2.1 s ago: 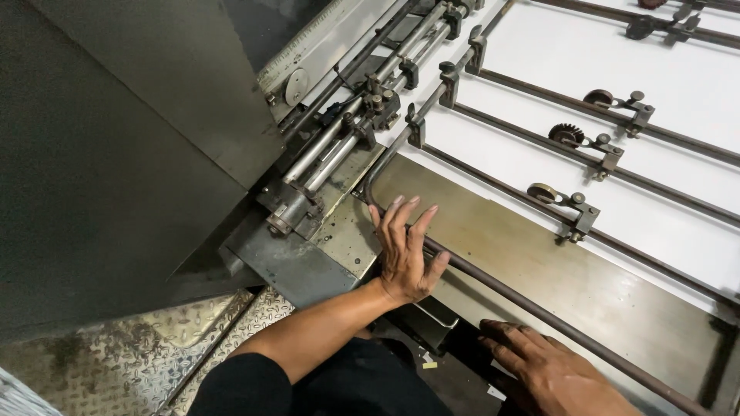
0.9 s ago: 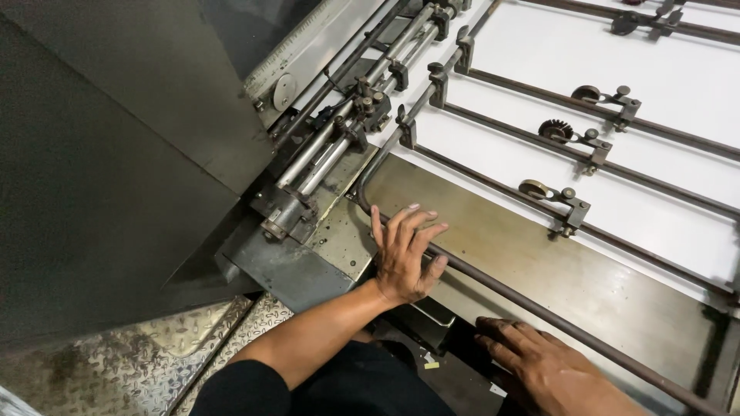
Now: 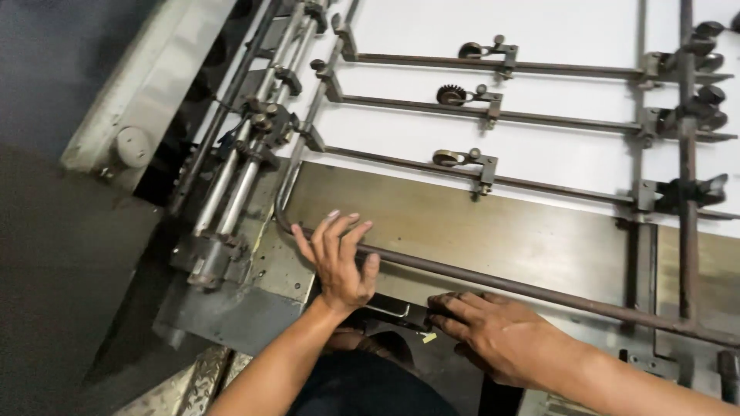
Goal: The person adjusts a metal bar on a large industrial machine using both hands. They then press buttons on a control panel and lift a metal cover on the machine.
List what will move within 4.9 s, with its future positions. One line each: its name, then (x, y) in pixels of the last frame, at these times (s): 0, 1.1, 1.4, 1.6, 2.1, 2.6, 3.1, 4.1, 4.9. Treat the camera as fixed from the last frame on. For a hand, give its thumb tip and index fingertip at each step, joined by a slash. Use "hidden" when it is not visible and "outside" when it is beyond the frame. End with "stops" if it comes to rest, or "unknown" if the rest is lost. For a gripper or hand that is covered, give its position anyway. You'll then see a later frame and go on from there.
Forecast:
right hand: (495, 364)/(436, 314) (477, 361)/(437, 321) (495, 371)/(435, 318) (495, 369)/(433, 318) (486, 354)/(441, 316) (498, 373)/(438, 319) (496, 373)/(436, 320) (504, 305)/(494, 263) (503, 302)/(493, 266)

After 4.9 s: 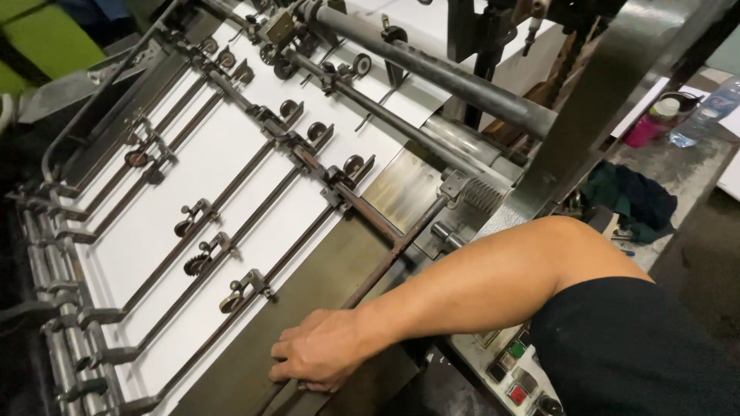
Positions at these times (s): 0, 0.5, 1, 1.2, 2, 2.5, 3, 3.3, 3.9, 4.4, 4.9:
right hand: (313, 389)/(279, 380) (260, 382)/(194, 387) (252, 356)/(198, 355) (252, 363)/(198, 363) (260, 342)/(211, 334) (270, 358)/(206, 381) (352, 299)/(314, 284) (393, 247)/(392, 230) (395, 235)/(408, 240) (392, 238)/(406, 243) (405, 240)/(418, 242)

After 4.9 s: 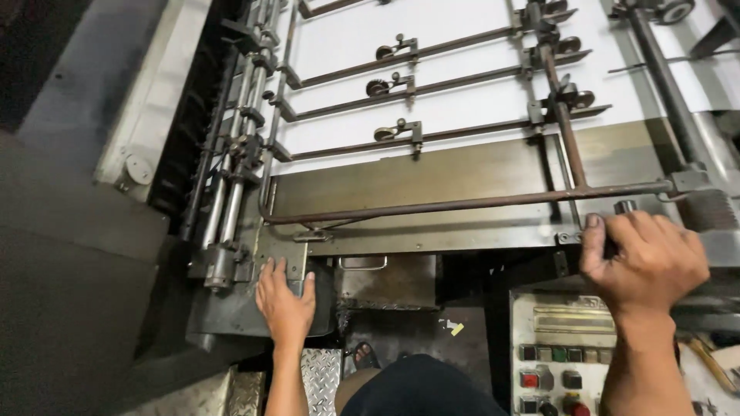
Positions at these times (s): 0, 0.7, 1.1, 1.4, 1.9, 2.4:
right hand: (603, 224)/(612, 236) (609, 225)/(622, 245) (603, 225)/(615, 244) (602, 236)/(616, 257) (610, 248)/(614, 260) (610, 250)/(616, 266)

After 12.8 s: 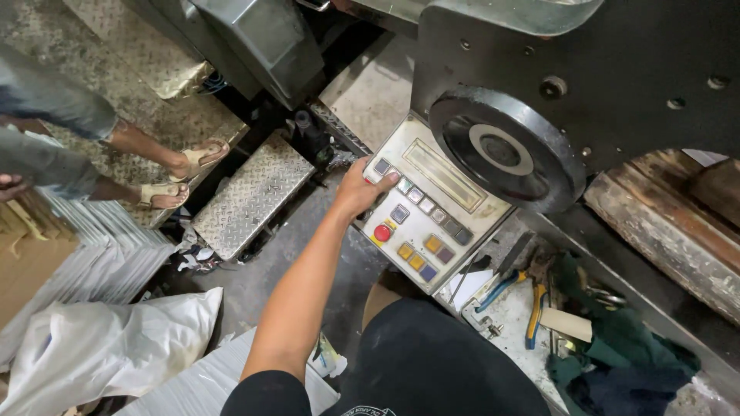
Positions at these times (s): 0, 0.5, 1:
left hand: (398, 176)/(380, 160) (384, 173)/(375, 169) (375, 133)/(377, 136)

